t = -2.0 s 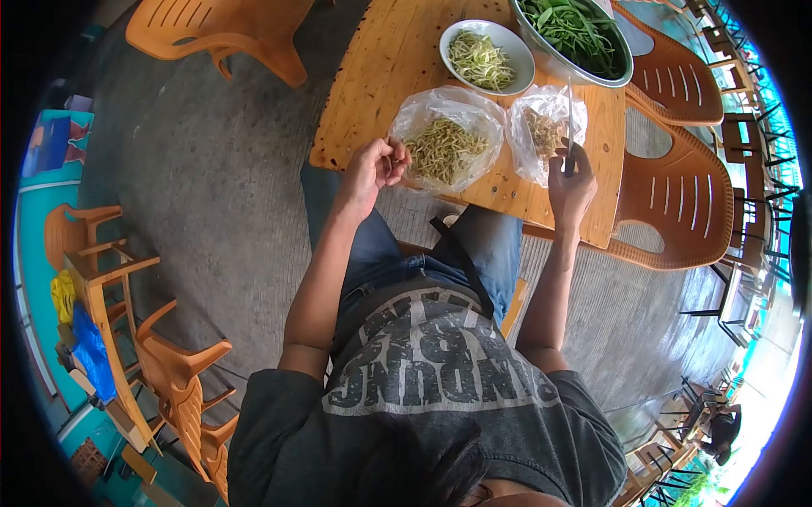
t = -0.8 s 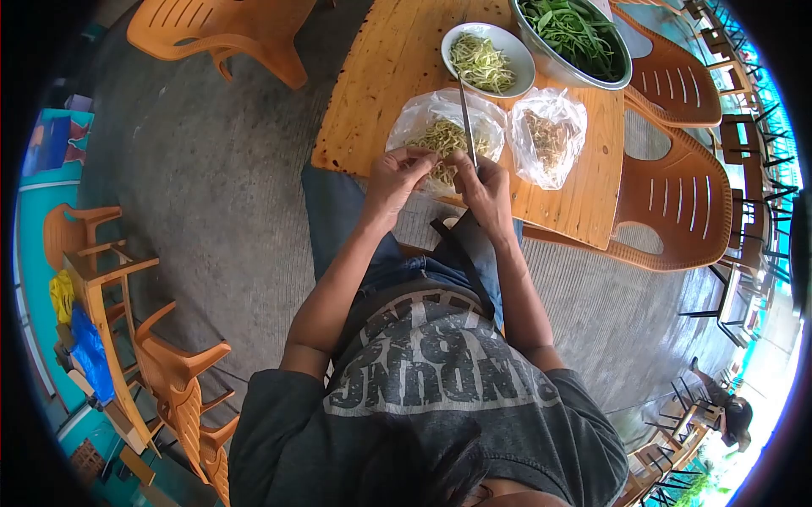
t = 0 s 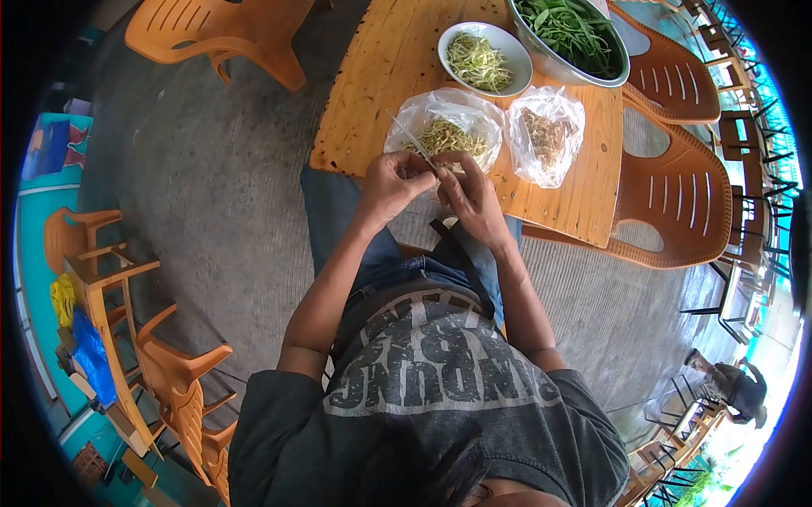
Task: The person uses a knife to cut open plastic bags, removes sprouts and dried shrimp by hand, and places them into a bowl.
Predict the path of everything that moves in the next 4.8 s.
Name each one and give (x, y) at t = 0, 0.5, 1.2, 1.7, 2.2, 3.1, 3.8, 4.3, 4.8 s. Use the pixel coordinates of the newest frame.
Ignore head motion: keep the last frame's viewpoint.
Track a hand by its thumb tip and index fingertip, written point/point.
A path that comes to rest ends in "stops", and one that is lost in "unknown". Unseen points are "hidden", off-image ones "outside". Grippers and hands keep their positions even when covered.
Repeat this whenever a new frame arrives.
black-handled kitchen knife: (422, 153) (429, 149) (480, 130) (482, 134) (474, 131) (442, 140) (440, 140) (429, 127) (417, 125)
small handful of bean sprouts: (414, 170) (393, 167) (407, 154) (412, 156) (407, 149) (405, 153) (403, 162) (359, 186) (380, 200)
left hand: (429, 174)/(430, 172) (388, 149)/(401, 156) (427, 146)/(429, 144) (432, 149)/(440, 147) (428, 149)/(432, 142) (422, 145)/(424, 138) (421, 158)/(424, 154) (352, 171)/(361, 173) (379, 174)/(395, 175)
right hand: (443, 174)/(440, 161) (446, 173)/(449, 154) (454, 146)/(450, 148) (455, 144)/(450, 146) (450, 152)/(449, 154) (452, 159)/(440, 139) (449, 155)/(438, 150) (434, 155)/(447, 158) (421, 152)/(433, 149)

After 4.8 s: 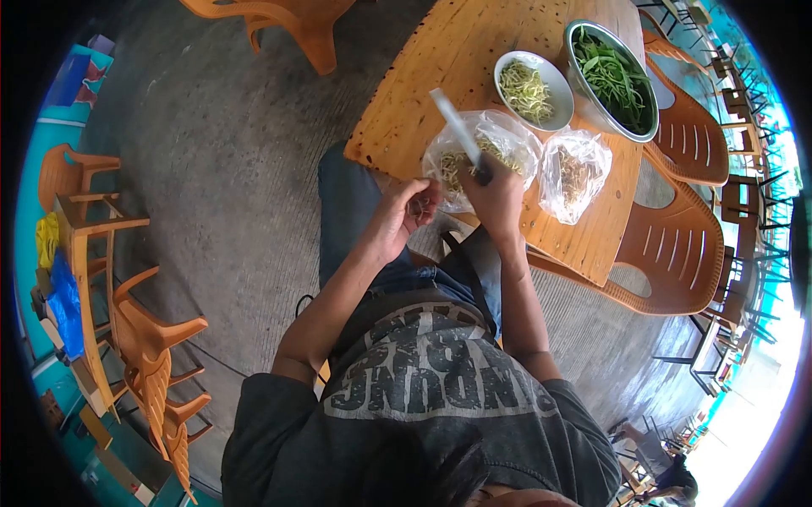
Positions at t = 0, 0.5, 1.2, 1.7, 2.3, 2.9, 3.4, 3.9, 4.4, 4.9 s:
black-handled kitchen knife: (466, 141) (520, 177) (529, 175) (519, 168) (482, 178) (468, 166) (519, 158) (492, 146) (460, 158) (464, 159)
small handful of bean sprouts: (417, 205) (458, 193) (463, 179) (458, 183) (446, 173) (443, 175) (440, 180) (432, 192) (432, 199) (431, 199)
left hand: (423, 180)/(436, 184) (467, 176)/(473, 170) (485, 172)/(487, 164) (481, 178)/(484, 168) (467, 168)/(470, 167) (465, 173)/(468, 174) (440, 171)/(451, 168) (432, 168)/(438, 178) (436, 183)/(454, 184) (434, 182)/(451, 183)
right hand: (465, 168)/(475, 167) (496, 166)/(504, 169) (505, 173)/(503, 185) (494, 169)/(491, 175) (492, 185)/(484, 162) (481, 193)/(478, 170) (513, 176)/(521, 175) (495, 169)/(506, 173) (472, 182)/(473, 167) (477, 185)/(483, 175)

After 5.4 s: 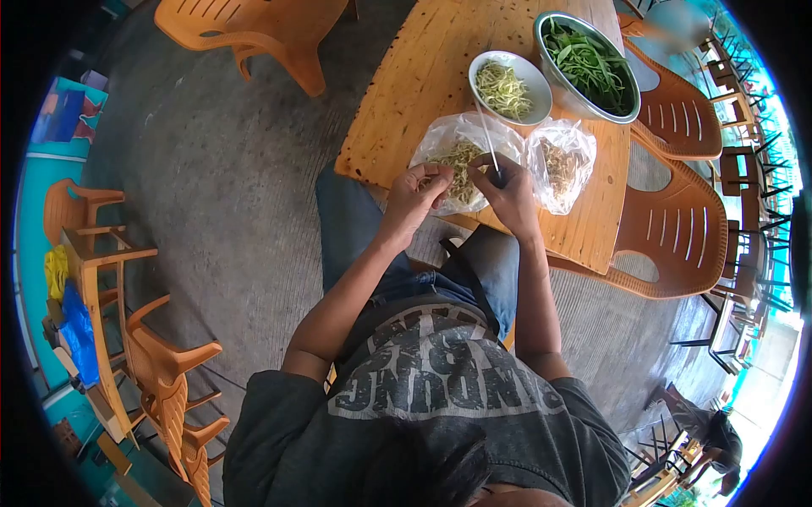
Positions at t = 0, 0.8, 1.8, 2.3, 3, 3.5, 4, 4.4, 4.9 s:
black-handled kitchen knife: (490, 147) (493, 156) (464, 168) (479, 157) (453, 161) (482, 159) (494, 163) (466, 171) (458, 162)
small handful of bean sprouts: (429, 180) (424, 169) (431, 170) (426, 173) (415, 192) (434, 167) (423, 159) (429, 161) (430, 167)
left hand: (447, 176)/(452, 175) (447, 164)/(449, 162) (455, 172)/(454, 169) (437, 166)/(442, 168) (418, 176)/(429, 182) (457, 167)/(455, 164) (446, 152)/(446, 153) (450, 155)/(451, 155) (449, 162)/(451, 162)
right hand: (475, 174)/(477, 168) (506, 161)/(487, 153) (479, 179)/(465, 168) (471, 171)/(474, 168) (453, 186)/(463, 185) (469, 175)/(473, 174) (483, 163)/(490, 148) (476, 175)/(469, 149) (470, 176)/(462, 157)

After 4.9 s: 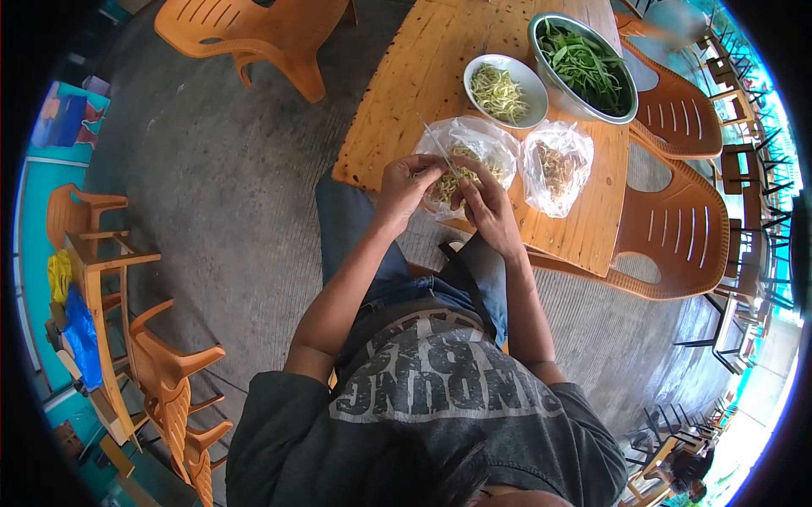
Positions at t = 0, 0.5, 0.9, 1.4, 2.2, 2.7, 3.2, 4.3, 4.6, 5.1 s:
black-handled kitchen knife: (452, 167) (458, 174) (476, 149) (459, 151) (501, 149) (461, 165) (460, 173) (416, 174) (429, 170) (479, 163)
small handful of bean sprouts: (425, 172) (425, 177) (380, 197) (391, 205) (429, 169) (427, 166) (431, 172) hidden hidden hidden
left hand: (443, 168)/(446, 167) (440, 173)/(445, 169) (381, 175)/(390, 188) (399, 176)/(399, 190) (454, 167)/(456, 167) (454, 169)/(453, 168) (454, 176)/(456, 176) (399, 193)/(402, 197) (410, 186)/(413, 191) (454, 179)/(458, 185)
right hand: (464, 181)/(456, 162) (464, 173)/(457, 164) (475, 172)/(482, 171) (454, 175)/(464, 175) (472, 165)/(468, 165) (473, 178)/(460, 161) (466, 180)/(461, 164) (429, 198)/(443, 197) (439, 196)/(450, 195) (474, 194)/(484, 192)

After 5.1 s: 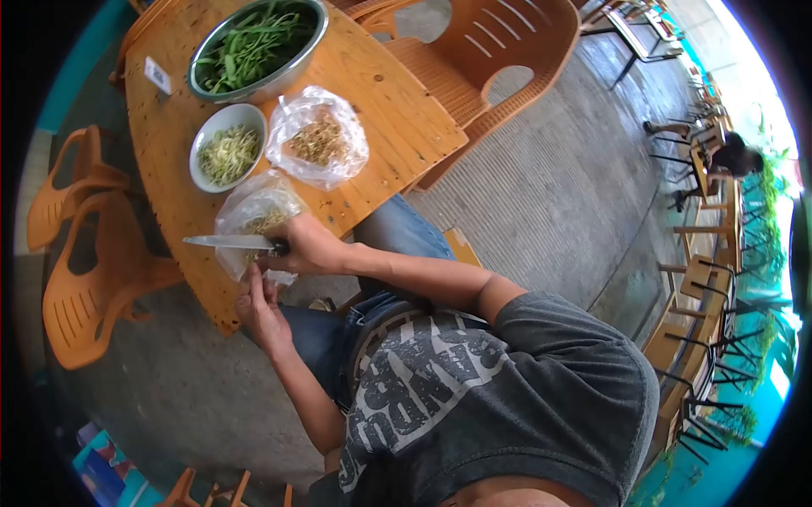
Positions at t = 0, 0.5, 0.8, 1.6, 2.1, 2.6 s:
black-handled kitchen knife: (245, 242) (245, 247) (240, 265) (250, 221) (241, 279) (248, 228)
small handful of bean sprouts: hidden (240, 284) (239, 287) (258, 303) (253, 329) (239, 289)
left hand: (252, 267)/(262, 262) (243, 264)/(246, 259) (244, 268)/(246, 263) (260, 294)/(268, 286) (242, 320)/(248, 314) (240, 269)/(242, 260)
right hand: (268, 263)/(274, 248) (255, 247)/(249, 232) (255, 267)/(245, 253) (267, 243)/(273, 228) (260, 274)/(258, 264) (246, 253)/(260, 256)

